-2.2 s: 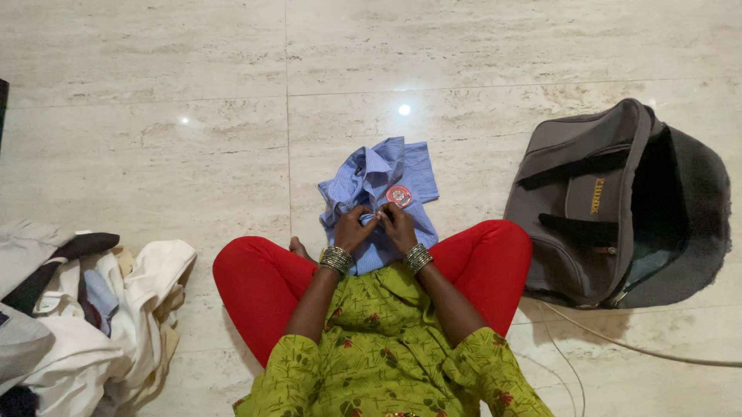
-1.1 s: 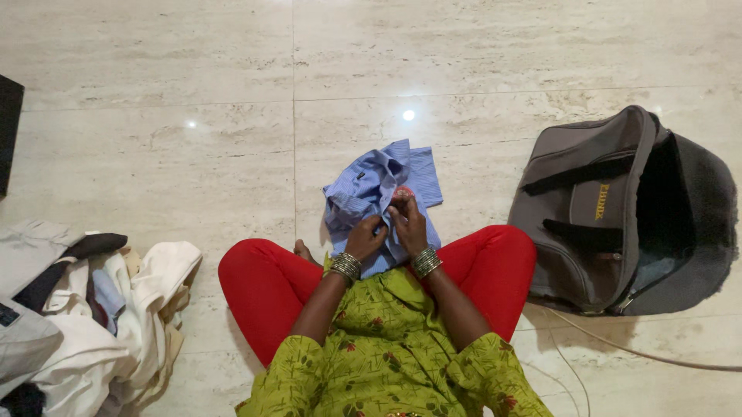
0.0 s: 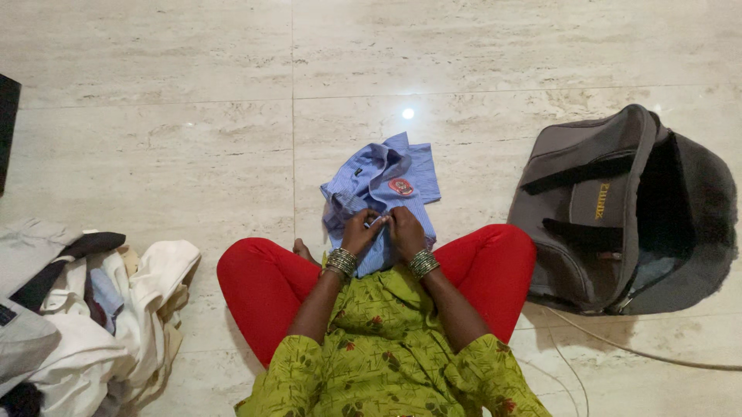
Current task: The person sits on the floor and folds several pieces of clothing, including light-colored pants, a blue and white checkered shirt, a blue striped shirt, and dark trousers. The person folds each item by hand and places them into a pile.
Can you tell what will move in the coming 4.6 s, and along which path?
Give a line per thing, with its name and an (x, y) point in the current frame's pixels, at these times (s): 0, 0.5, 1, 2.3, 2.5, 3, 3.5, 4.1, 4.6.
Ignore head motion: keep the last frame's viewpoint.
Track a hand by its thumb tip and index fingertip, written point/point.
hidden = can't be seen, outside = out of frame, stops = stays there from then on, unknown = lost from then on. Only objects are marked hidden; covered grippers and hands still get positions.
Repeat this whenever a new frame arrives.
blue striped shirt with red badge: (381, 195) (380, 195) (378, 195) (377, 193) (378, 194) (377, 195) (377, 190) (379, 187) (379, 167)
left hand: (385, 220)/(377, 217) (382, 219)/(379, 218) (383, 219)/(378, 216) (380, 223)/(376, 218) (379, 223)/(374, 217) (377, 221)/(373, 216) (390, 242)/(394, 230) (393, 238)/(390, 226) (359, 153)/(362, 139)
right hand: (389, 217)/(392, 215) (389, 218)/(392, 215) (385, 217)/(386, 218) (382, 221)/(384, 215) (380, 226)/(384, 215) (391, 217)/(394, 209) (411, 202)/(413, 193) (394, 207)/(400, 192) (407, 206)/(427, 188)

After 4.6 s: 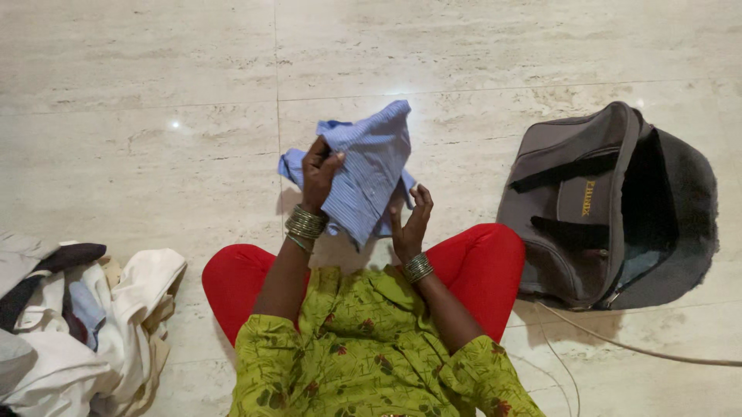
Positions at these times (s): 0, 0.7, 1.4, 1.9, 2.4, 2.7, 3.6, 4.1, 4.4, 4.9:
blue striped shirt with red badge: (361, 171) (348, 177) (355, 179) (355, 180) (355, 181) (354, 181) (353, 184) (344, 181) stops
left hand: (339, 158)/(342, 144) (334, 211)/(328, 210) (350, 220)/(345, 218) (350, 225)/(350, 221) (351, 228)/(348, 225) (350, 229)/(350, 224) (375, 251)/(371, 240) (360, 224)/(360, 216) (359, 222)/(361, 218) (365, 228)/(367, 224)
right hand: (391, 208)/(411, 189) (405, 207)/(409, 197) (358, 226)/(361, 221) (360, 224)/(363, 220) (357, 227)/(360, 225) (360, 227)/(360, 220) (362, 230)/(363, 222) (362, 227)/(366, 218) (367, 222)/(372, 219) (371, 223)/(373, 221)

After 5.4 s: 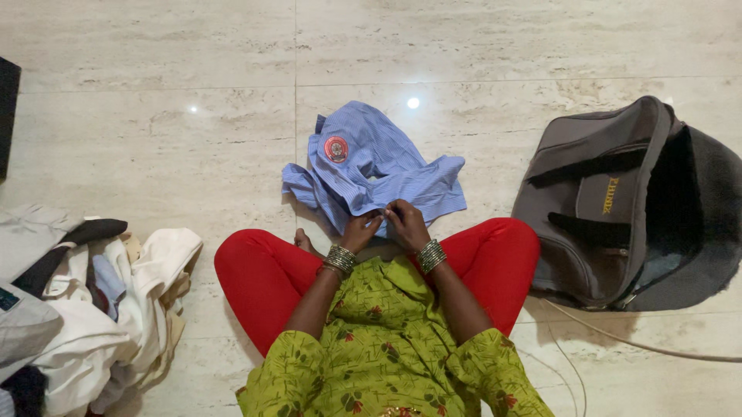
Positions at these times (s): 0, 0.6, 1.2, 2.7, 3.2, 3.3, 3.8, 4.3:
blue striped shirt with red badge: (366, 169) (369, 170) (376, 171) (376, 167) (373, 167) (372, 167) (375, 185) (375, 181)
left hand: (382, 217)/(381, 216) (384, 219)/(382, 216) (382, 225)/(379, 222) (399, 223)/(392, 210) (390, 221)/(388, 217) (390, 222)/(388, 218) (337, 213)/(334, 212) (336, 210)/(311, 205)
right hand: (387, 211)/(390, 211) (386, 211)/(390, 209) (438, 183)/(440, 182) (404, 212)/(407, 205) (399, 211)/(404, 207) (399, 212)/(403, 208) (493, 199)/(494, 195) (390, 211)/(389, 196)

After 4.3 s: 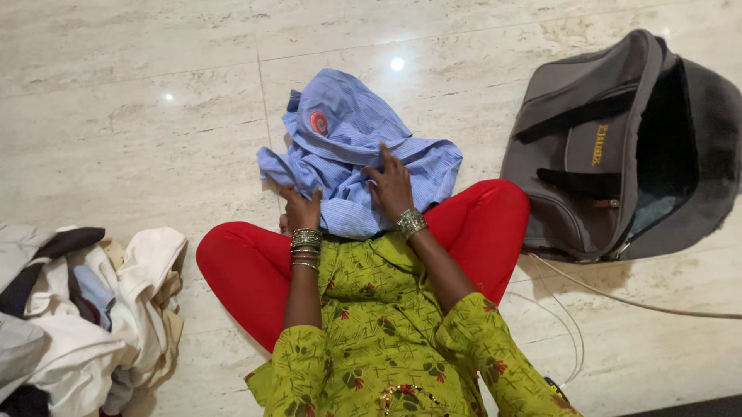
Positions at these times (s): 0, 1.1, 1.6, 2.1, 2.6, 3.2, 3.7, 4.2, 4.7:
blue striped shirt with red badge: (355, 155) (367, 174) (361, 192) (348, 192) (353, 200) outside outside outside outside
left hand: (319, 190)/(292, 188) (305, 183)/(266, 171) (348, 196)/(334, 176) (334, 199)/(335, 188) (342, 208)/(345, 195) (14, 337)/outside outside outside outside
right hand: (373, 186)/(370, 171) (385, 191)/(386, 177) (402, 181)/(381, 178) (404, 175)/(393, 169) (380, 187)/(368, 182) (362, 191)/(362, 182) (357, 195)/(356, 186) stops

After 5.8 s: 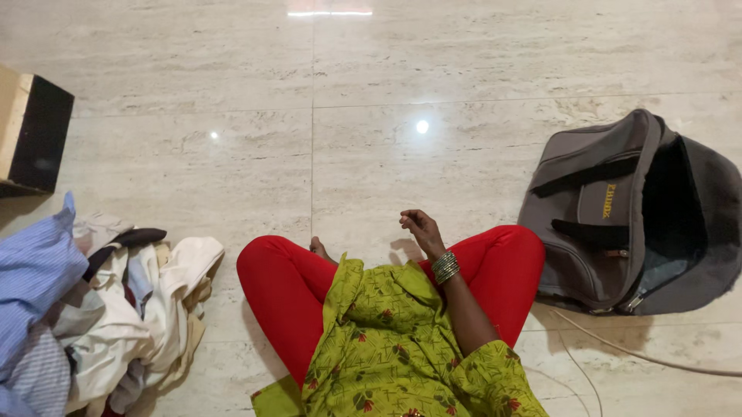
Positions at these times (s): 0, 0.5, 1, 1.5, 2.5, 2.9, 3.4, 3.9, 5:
dark trousers: hidden hidden hidden hidden (647, 204) (628, 216) (633, 217) (729, 170) (437, 210)
right hand: (406, 219)/(403, 215) (435, 212)/(432, 209) (551, 200)/(551, 196) (704, 230)/(708, 232) (633, 209)/(656, 214) (585, 227)/(629, 241) (602, 227)/(613, 239) (710, 210)/(729, 206) (405, 243)/(416, 214)

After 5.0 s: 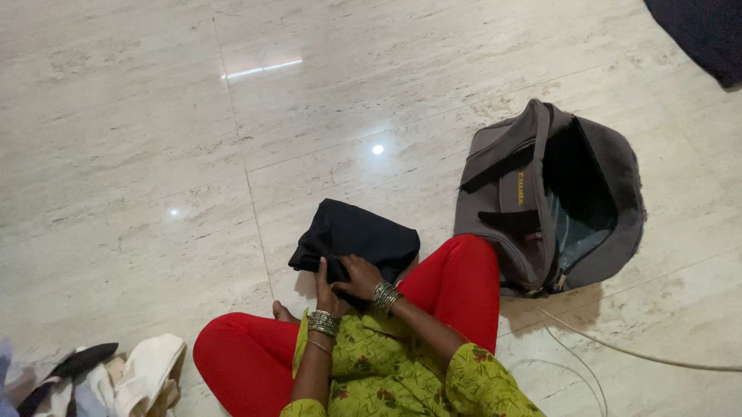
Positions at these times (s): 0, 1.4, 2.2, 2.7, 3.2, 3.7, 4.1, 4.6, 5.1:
dark trousers: (357, 246) (347, 241) (335, 243) (321, 244) (299, 249) (296, 247) (288, 251) (311, 237) (303, 243)
left hand: (322, 260)/(338, 255) (327, 259)/(322, 251) (279, 258)/(249, 270) (250, 272)/(227, 266) (280, 258)/(257, 249) (283, 260)/(260, 249) (274, 262)/(251, 251) (266, 265)/(246, 252) (253, 268)/(228, 260)
right hand: (334, 287)/(339, 255) (343, 263)/(347, 253) (398, 226)/(406, 214) (349, 288)/(346, 246) (338, 280)/(332, 256) (338, 267)/(332, 256) (346, 270)/(339, 252) (428, 221)/(424, 222) (378, 237)/(383, 232)

